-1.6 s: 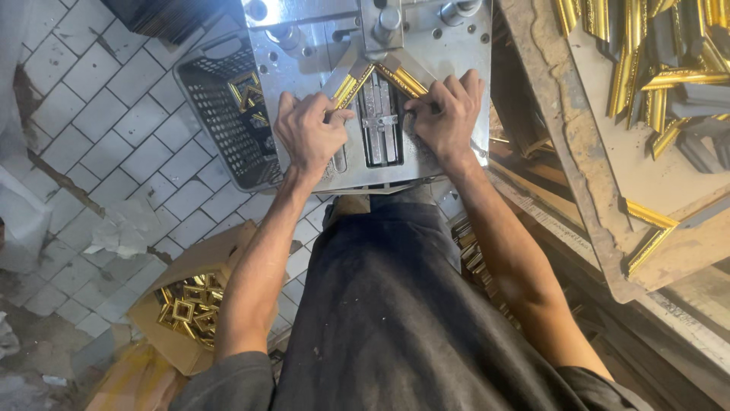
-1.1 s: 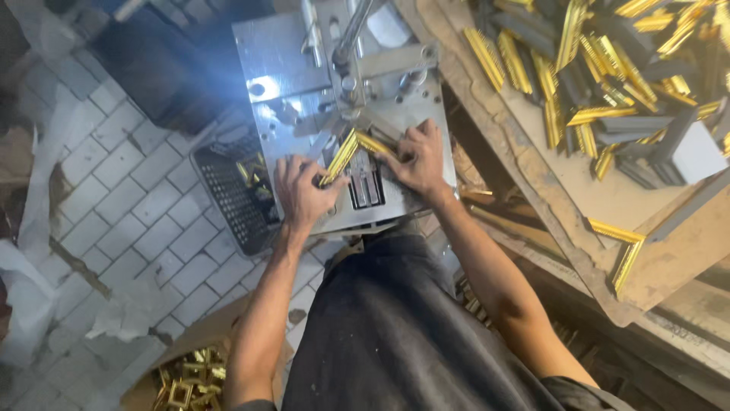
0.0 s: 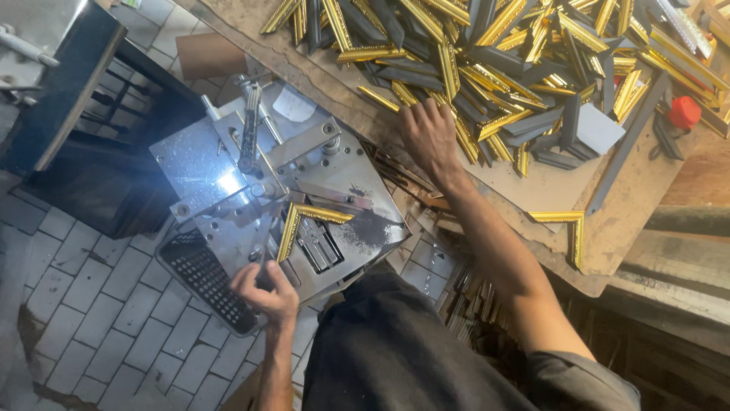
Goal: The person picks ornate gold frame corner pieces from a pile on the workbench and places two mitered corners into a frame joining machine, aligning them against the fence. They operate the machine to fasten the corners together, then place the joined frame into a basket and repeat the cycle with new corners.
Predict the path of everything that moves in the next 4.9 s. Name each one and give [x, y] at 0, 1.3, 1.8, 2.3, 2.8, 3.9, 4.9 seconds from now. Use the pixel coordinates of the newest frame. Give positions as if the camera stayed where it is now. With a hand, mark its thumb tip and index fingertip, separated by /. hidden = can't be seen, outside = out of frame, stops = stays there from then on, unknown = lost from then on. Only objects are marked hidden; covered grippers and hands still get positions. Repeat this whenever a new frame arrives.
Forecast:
gold mitered frame strip: [289, 232] [289, 232] [289, 232] [289, 232] [289, 232] [305, 254] [312, 206]
gold mitered frame strip: [323, 213] [323, 213] [323, 213] [323, 213] [323, 213] [285, 221] [332, 237]
gold mitered frame strip: [262, 272] [267, 274] [288, 226] [283, 219] [281, 218] [317, 202] [311, 259]
gold mitered frame strip: hidden [317, 226] [335, 221] [318, 200] [315, 198] [333, 239] [278, 226]
left hand: [273, 261]/[256, 264] [279, 291]/[267, 279] [283, 250]/[282, 239] [289, 238]/[277, 229] [288, 239]/[275, 230] [286, 254]/[287, 239] [298, 261]/[296, 248]
right hand: [402, 115]/[403, 107] [352, 223]/[344, 211] [361, 242]/[353, 230] [331, 211]/[326, 203] [335, 211]/[327, 205] [344, 226]/[331, 215] [338, 230]/[342, 216]

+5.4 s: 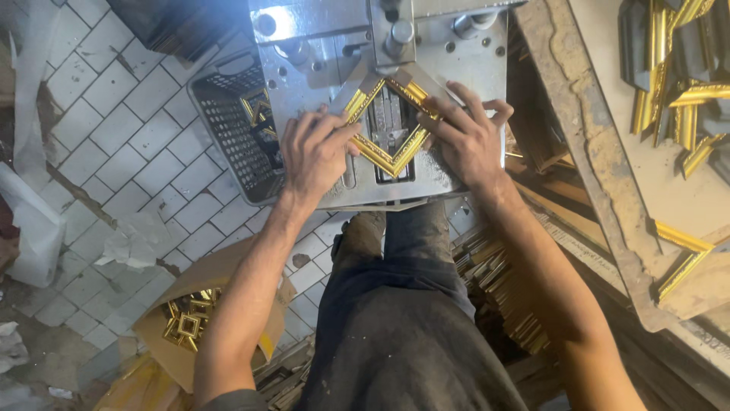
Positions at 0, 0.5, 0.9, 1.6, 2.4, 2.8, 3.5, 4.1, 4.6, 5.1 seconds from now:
gold mitered frame strip: [411, 95] [401, 91] [258, 162] hidden hidden hidden hidden hidden hidden hidden
gold mitered frame strip: [412, 148] [412, 148] [252, 201] hidden hidden hidden hidden hidden hidden hidden
gold mitered frame strip: [372, 153] [372, 156] [215, 186] hidden hidden hidden hidden hidden hidden hidden
gold mitered frame strip: [360, 103] [360, 98] [218, 150] hidden hidden hidden hidden hidden hidden hidden
gold mitered frame strip: hidden hidden hidden hidden [290, 147] [290, 158] [399, 161] [355, 103] [365, 98] [365, 103]
gold mitered frame strip: hidden hidden hidden hidden hidden outside [428, 151] [442, 132] [413, 93] [415, 94]
left hand: [349, 142]/[357, 130] [350, 164]/[354, 142] [251, 212]/[231, 195] [304, 150]/[275, 132] [306, 152]/[283, 136] [307, 154]/[285, 141] [410, 171]/[412, 155] [351, 137]/[353, 121] [363, 119]/[355, 103] [367, 126]/[354, 108]
right hand: [431, 137]/[422, 122] [432, 120]/[424, 91] [424, 111]/[429, 83] [636, 61]/[668, 33] [558, 6]/outside outside [432, 161]/[426, 156] [449, 158]/[444, 141] [422, 119]/[423, 98] [425, 117]/[427, 101]

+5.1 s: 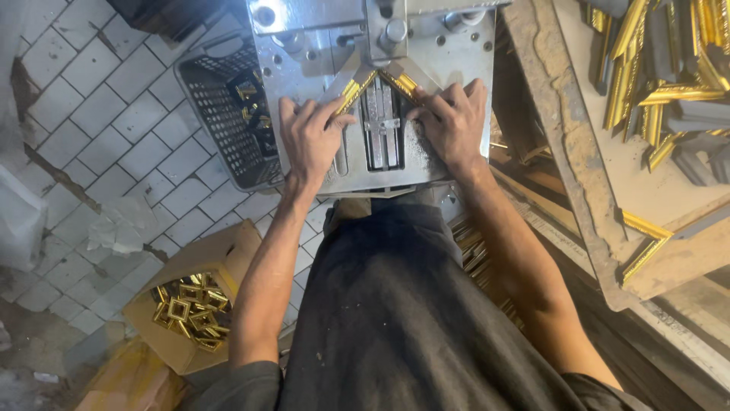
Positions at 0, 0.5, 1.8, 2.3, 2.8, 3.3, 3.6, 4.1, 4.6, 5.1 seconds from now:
gold mitered frame strip: [354, 92] [352, 93] [352, 97] [354, 115] [351, 164] [351, 164] [351, 164] [357, 151] [365, 143] [365, 146]
gold mitered frame strip: [403, 85] [399, 89] [403, 96] [397, 106] [397, 151] [397, 151] [397, 151] [343, 97] [355, 92] [355, 96]
gold mitered frame strip: hidden hidden [331, 159] [346, 114] [355, 86] [356, 93] [352, 91] [430, 98] [402, 87] [403, 94]
gold mitered frame strip: hidden hidden outside [392, 97] [424, 115] [407, 88] [405, 86] [429, 155] [402, 140] [402, 143]
left hand: [355, 116]/[343, 98] [354, 117]/[336, 102] [334, 176]/[320, 160] [327, 137]/[325, 121] [350, 110]/[345, 94] [352, 117]/[346, 99] [352, 129]/[354, 116] [341, 147]/[348, 124] [337, 133]/[351, 119] [337, 133]/[349, 122]
right hand: [411, 108]/[414, 93] [408, 113]/[430, 93] outside [403, 132]/[401, 110] [427, 133]/[426, 117] [418, 109]/[412, 95] [414, 122]/[420, 117] [436, 152]/[429, 129] [419, 129]/[411, 111] [414, 132]/[412, 112]

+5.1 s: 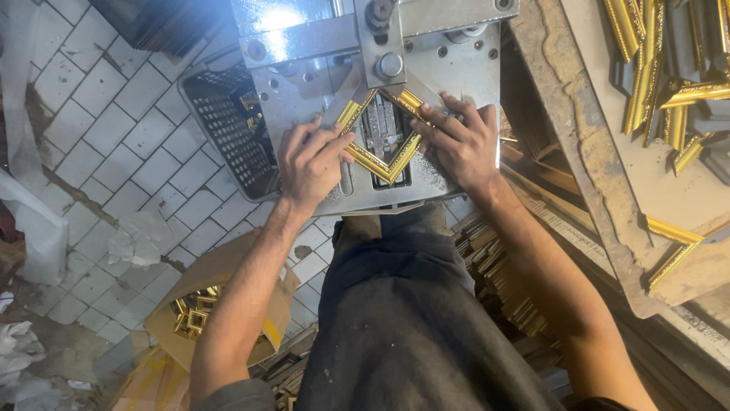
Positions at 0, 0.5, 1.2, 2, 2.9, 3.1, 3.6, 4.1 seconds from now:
gold mitered frame strip: [368, 161] [389, 139] [407, 94] [255, 189] hidden hidden hidden hidden
gold mitered frame strip: [355, 111] [376, 124] [407, 143] [300, 206] hidden hidden hidden hidden
gold mitered frame strip: [405, 104] [373, 198] [367, 149] [281, 227] hidden hidden hidden hidden
gold mitered frame strip: [406, 154] [349, 163] [353, 98] [236, 215] hidden hidden hidden hidden
gold mitered frame strip: hidden hidden hidden hidden [452, 129] [348, 149] [322, 170] [347, 103]
gold mitered frame strip: hidden hidden hidden hidden hidden hidden outside [422, 133]
left hand: [340, 147]/[351, 137] [345, 154]/[359, 142] [348, 142]/[350, 128] [280, 225]/[269, 213] [372, 175]/[376, 138] [348, 145]/[364, 134] [326, 188]/[318, 172] [342, 138]/[347, 121]
right hand: [419, 141]/[415, 122] [381, 175]/[391, 159] [428, 128]/[424, 123] [429, 106]/[433, 88] [496, 124]/[489, 120] [454, 114]/[457, 109] outside [415, 151]/[419, 117]

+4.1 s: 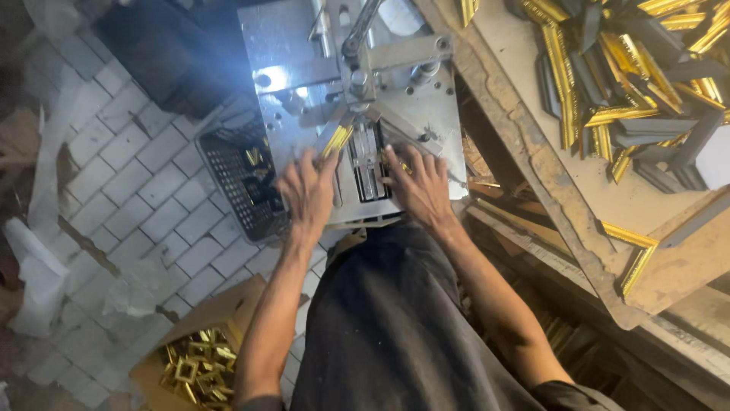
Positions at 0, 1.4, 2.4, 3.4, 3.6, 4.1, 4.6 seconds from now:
gold mitered frame strip: [336, 142] [351, 147] [344, 154] [344, 154] [342, 167] [342, 201] [342, 201]
gold mitered frame strip: [399, 163] [388, 145] [384, 146] [384, 146] [374, 151] [385, 196] [385, 196]
gold mitered frame strip: hidden hidden [365, 171] [322, 180] [326, 169] [343, 133] [342, 142]
gold mitered frame strip: hidden hidden hidden [373, 132] [388, 141] [401, 161] [383, 135]
left hand: [333, 171]/[337, 156] [344, 162]/[330, 164] [368, 174]/[379, 171] [322, 199]/[311, 179] [326, 177]/[320, 163] [342, 158]/[334, 144] [344, 160]/[331, 152]
right hand: [395, 180]/[395, 150] [386, 153]/[402, 149] [423, 156]/[433, 159] [379, 153]/[389, 154] [377, 165]/[381, 159] [413, 187]/[410, 172] [403, 152]/[394, 144]

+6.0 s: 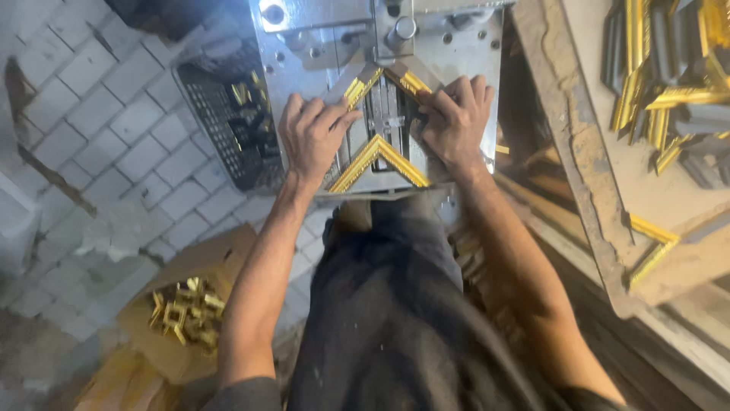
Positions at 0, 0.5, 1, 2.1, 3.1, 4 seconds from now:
gold mitered frame strip: [355, 166] [334, 180] [369, 140] [410, 101] [405, 148] hidden
gold mitered frame strip: [403, 163] [323, 130] [358, 87] [411, 150] [372, 178] hidden
gold mitered frame strip: [359, 88] [421, 106] [408, 80] [375, 161] [341, 124] hidden
gold mitered frame strip: [408, 83] [434, 150] [403, 135] [360, 103] [385, 103] hidden
left hand: [360, 115]/[346, 101] [338, 173]/[339, 157] [344, 127]/[354, 113] [358, 166]/[360, 145] [345, 172]/[343, 152] [297, 141]/[266, 126]
right hand: [425, 106]/[421, 97] [433, 169]/[430, 149] [423, 121]/[415, 102] [405, 141]/[426, 126] [439, 104]/[441, 76] [612, 51]/[654, 27]

